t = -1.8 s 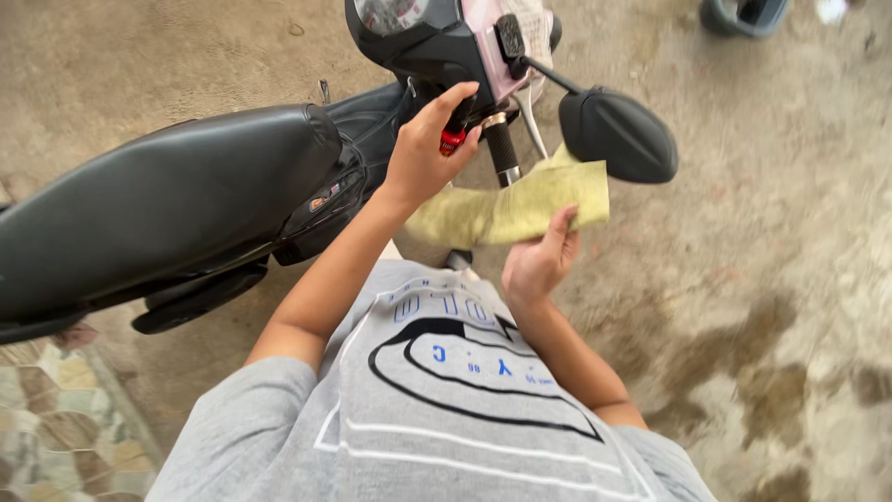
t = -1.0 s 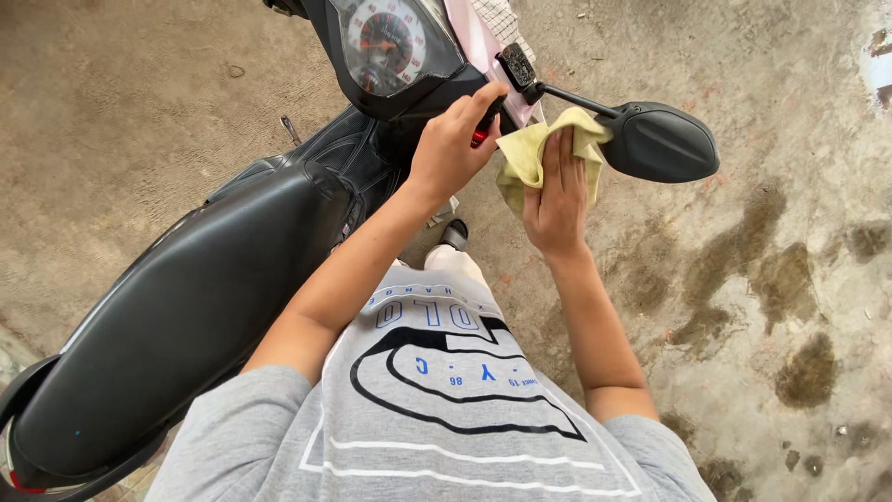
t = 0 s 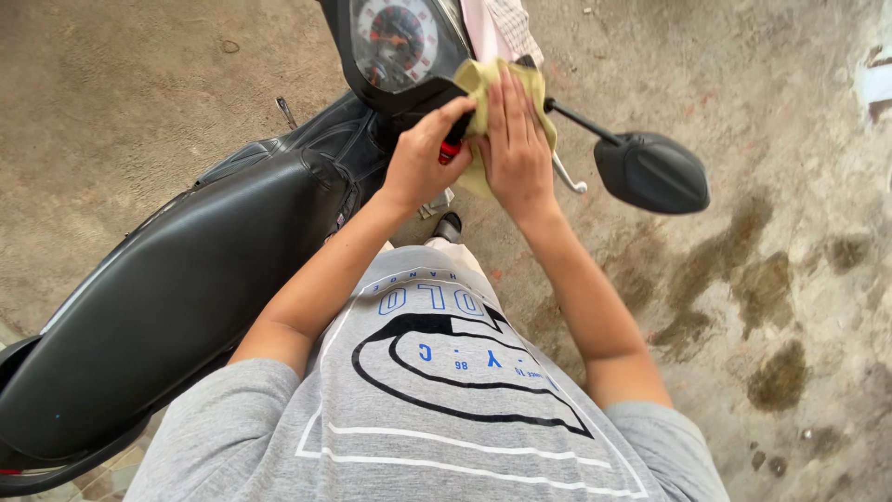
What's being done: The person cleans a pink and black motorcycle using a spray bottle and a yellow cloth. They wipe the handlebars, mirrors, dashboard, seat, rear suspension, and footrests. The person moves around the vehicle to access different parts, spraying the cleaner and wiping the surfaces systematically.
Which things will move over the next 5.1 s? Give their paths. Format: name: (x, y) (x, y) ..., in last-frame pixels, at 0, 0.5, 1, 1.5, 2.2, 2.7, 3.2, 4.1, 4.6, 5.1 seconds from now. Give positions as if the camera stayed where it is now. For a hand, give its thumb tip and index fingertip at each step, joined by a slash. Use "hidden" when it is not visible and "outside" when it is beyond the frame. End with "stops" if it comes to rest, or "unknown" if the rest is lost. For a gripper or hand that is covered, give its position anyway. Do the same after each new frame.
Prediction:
red spray bottle with black nozzle: (450, 146) (436, 132) (448, 146) (468, 156) (449, 121) (447, 117) (480, 146) (468, 134) (445, 130) (457, 120)
yellow cloth: (499, 114) (486, 77) (483, 106) (474, 112) (487, 91) (472, 44) (487, 94) (496, 76) (500, 66) (505, 107)
left hand: (470, 144)/(468, 98) (458, 123)/(451, 80) (469, 140)/(464, 96) (487, 153)/(493, 115) (472, 109)/(465, 69) (470, 109)/(461, 66) (503, 142)/(507, 101) (487, 136)/(487, 96) (470, 125)/(457, 87) (483, 116)/(477, 75)
right hand: (477, 133)/(499, 82) (466, 74)/(468, 17) (483, 112)/(480, 66) (493, 134)/(494, 96) (474, 123)/(481, 73) (471, 87)/(475, 36) (517, 148)/(522, 123) (499, 140)/(503, 101) (494, 111)/(506, 71) (500, 141)/(514, 116)

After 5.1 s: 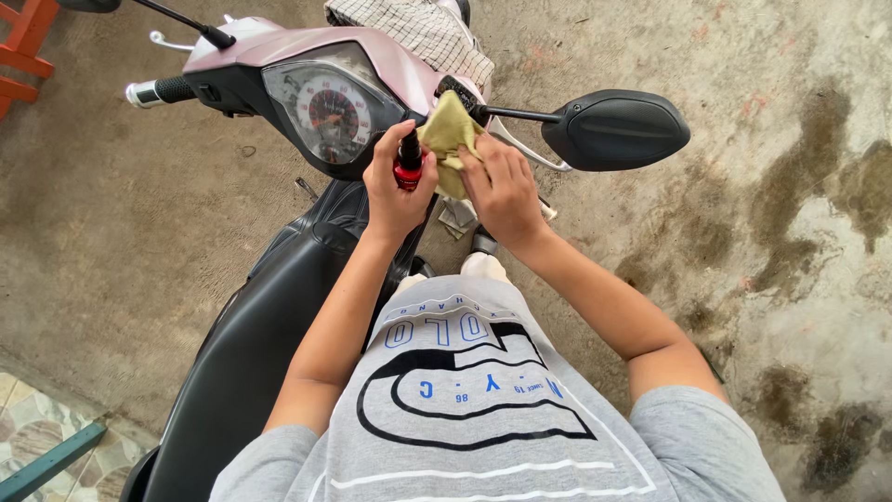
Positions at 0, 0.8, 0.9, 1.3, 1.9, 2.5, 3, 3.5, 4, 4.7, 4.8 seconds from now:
red spray bottle with black nozzle: (407, 169) (384, 162) (385, 157) (386, 153) (392, 158) (390, 168) (397, 176) (393, 186) (392, 175) (401, 177) (396, 169)
yellow cloth: (449, 138) (397, 105) (419, 121) (402, 99) (420, 121) (402, 111) (394, 103) (405, 116) (423, 130) (394, 102) (393, 103)
left hand: (431, 155)/(407, 125) (399, 138)/(369, 112) (404, 138)/(375, 110) (405, 132)/(375, 104) (410, 137)/(380, 108) (409, 149)/(381, 122) (417, 158)/(390, 133) (414, 168)/(386, 141) (412, 158)/(386, 129) (418, 154)/(387, 135) (413, 150)/(382, 130)
right hand: (458, 169)/(459, 144) (413, 147)/(411, 113) (431, 165)/(430, 128) (420, 150)/(415, 110) (441, 164)/(436, 134) (427, 152)/(415, 123) (421, 147)/(406, 114) (422, 147)/(414, 116) (444, 152)/(434, 126) (416, 131)/(403, 107) (417, 139)/(406, 112)

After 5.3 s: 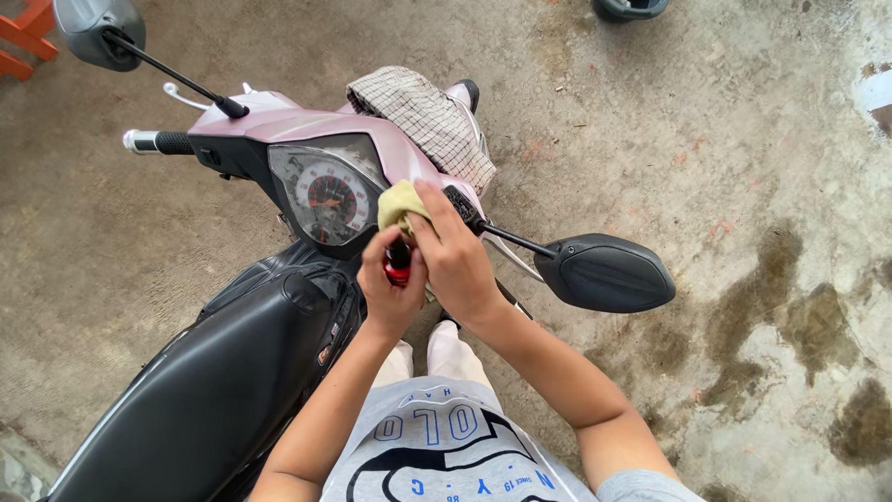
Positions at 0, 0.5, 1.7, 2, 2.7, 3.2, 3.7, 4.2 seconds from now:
red spray bottle with black nozzle: (399, 269) (394, 262) (372, 266) (394, 289) (576, 350) (654, 269) (666, 135) outside
yellow cloth: (400, 206) (404, 200) (407, 223) (457, 321) (628, 334) (681, 242) (693, 85) outside
left hand: (418, 251)/(392, 230) (412, 242)/(384, 222) (390, 246)/(359, 232) (416, 266)/(394, 246) (587, 322)/(571, 313) (664, 256)/(641, 237) (693, 118)/(657, 92) outside
right hand: (422, 242)/(413, 210) (418, 242)/(412, 198) (421, 256)/(418, 233) (474, 325)/(473, 313) (625, 329)/(636, 321) (676, 239)/(694, 225) (675, 96)/(691, 71) outside

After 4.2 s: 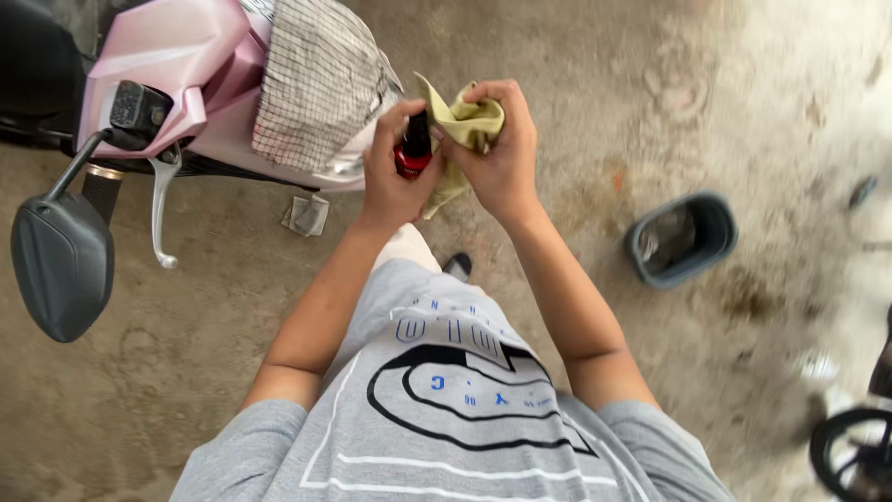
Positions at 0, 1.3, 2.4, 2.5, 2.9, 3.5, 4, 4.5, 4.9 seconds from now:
red spray bottle with black nozzle: (413, 155) outside outside outside outside outside outside outside outside
yellow cloth: (463, 125) outside outside outside outside outside outside outside outside
left hand: (441, 149)/(417, 106) outside outside outside outside outside outside outside outside
right hand: (443, 131)/(474, 102) outside outside outside outside outside outside outside outside

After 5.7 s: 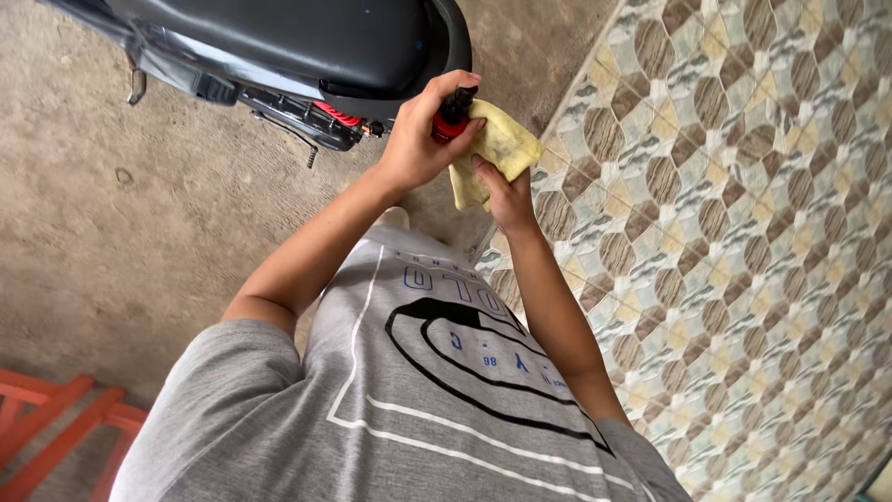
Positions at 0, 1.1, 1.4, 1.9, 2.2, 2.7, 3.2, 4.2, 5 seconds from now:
red spray bottle with black nozzle: (449, 123) (455, 119) (403, 134) (314, 140) (323, 140) (342, 133) (369, 146) (289, 130) (297, 135)
yellow cloth: (492, 151) (534, 60) (509, 61) (462, 90) (458, 91) (453, 110) (467, 126) (414, 101) (356, 114)
left hand: (481, 124)/(472, 78) (468, 102)/(446, 77) (420, 119)/(394, 93) (333, 131)/(307, 98) (345, 134)/(319, 101) (354, 131)/(339, 102) (383, 144)/(374, 112) (304, 136)/(294, 98) (313, 129)/(295, 96)
right hand: (481, 161)/(486, 133) (544, 53)/(530, 35) (517, 50)/(509, 29) (469, 76)/(477, 52) (463, 78)/(465, 57) (456, 100)/(459, 85) (472, 132)/(496, 110) (403, 118)/(389, 85) (368, 137)/(341, 118)

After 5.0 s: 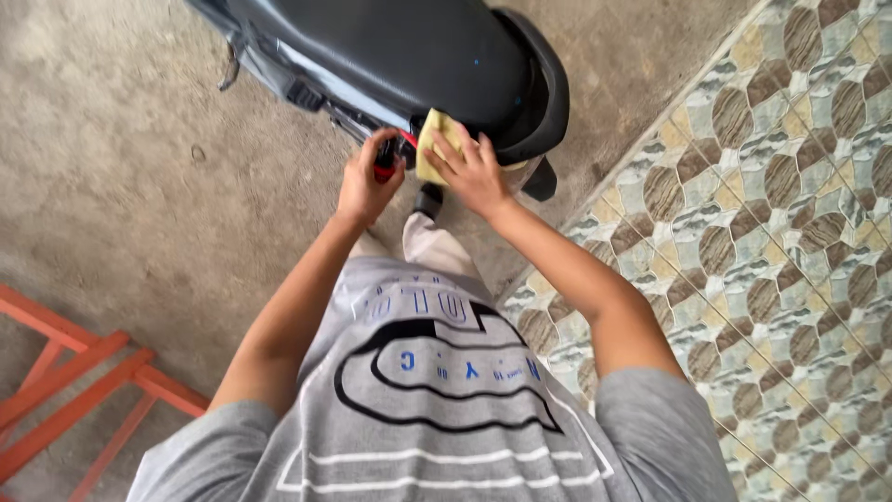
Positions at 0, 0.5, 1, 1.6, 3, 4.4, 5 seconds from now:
red spray bottle with black nozzle: (385, 165) (381, 188) (403, 145) (402, 162) (431, 174) (408, 175) (392, 157)
yellow cloth: (440, 146) (487, 160) (491, 149) (443, 127) (478, 194) (474, 162) (430, 173)
left hand: (401, 161)/(391, 128) (400, 180)/(388, 156) (422, 138)/(410, 121) (420, 155)/(407, 138) (447, 171)/(449, 163) (422, 174)/(417, 159) (404, 151)/(400, 143)
right hand: (447, 170)/(425, 148) (473, 183)/(484, 146) (480, 160)/(504, 130) (423, 122)/(420, 106) (475, 213)/(501, 209) (463, 169)/(460, 150) (429, 188)/(446, 170)

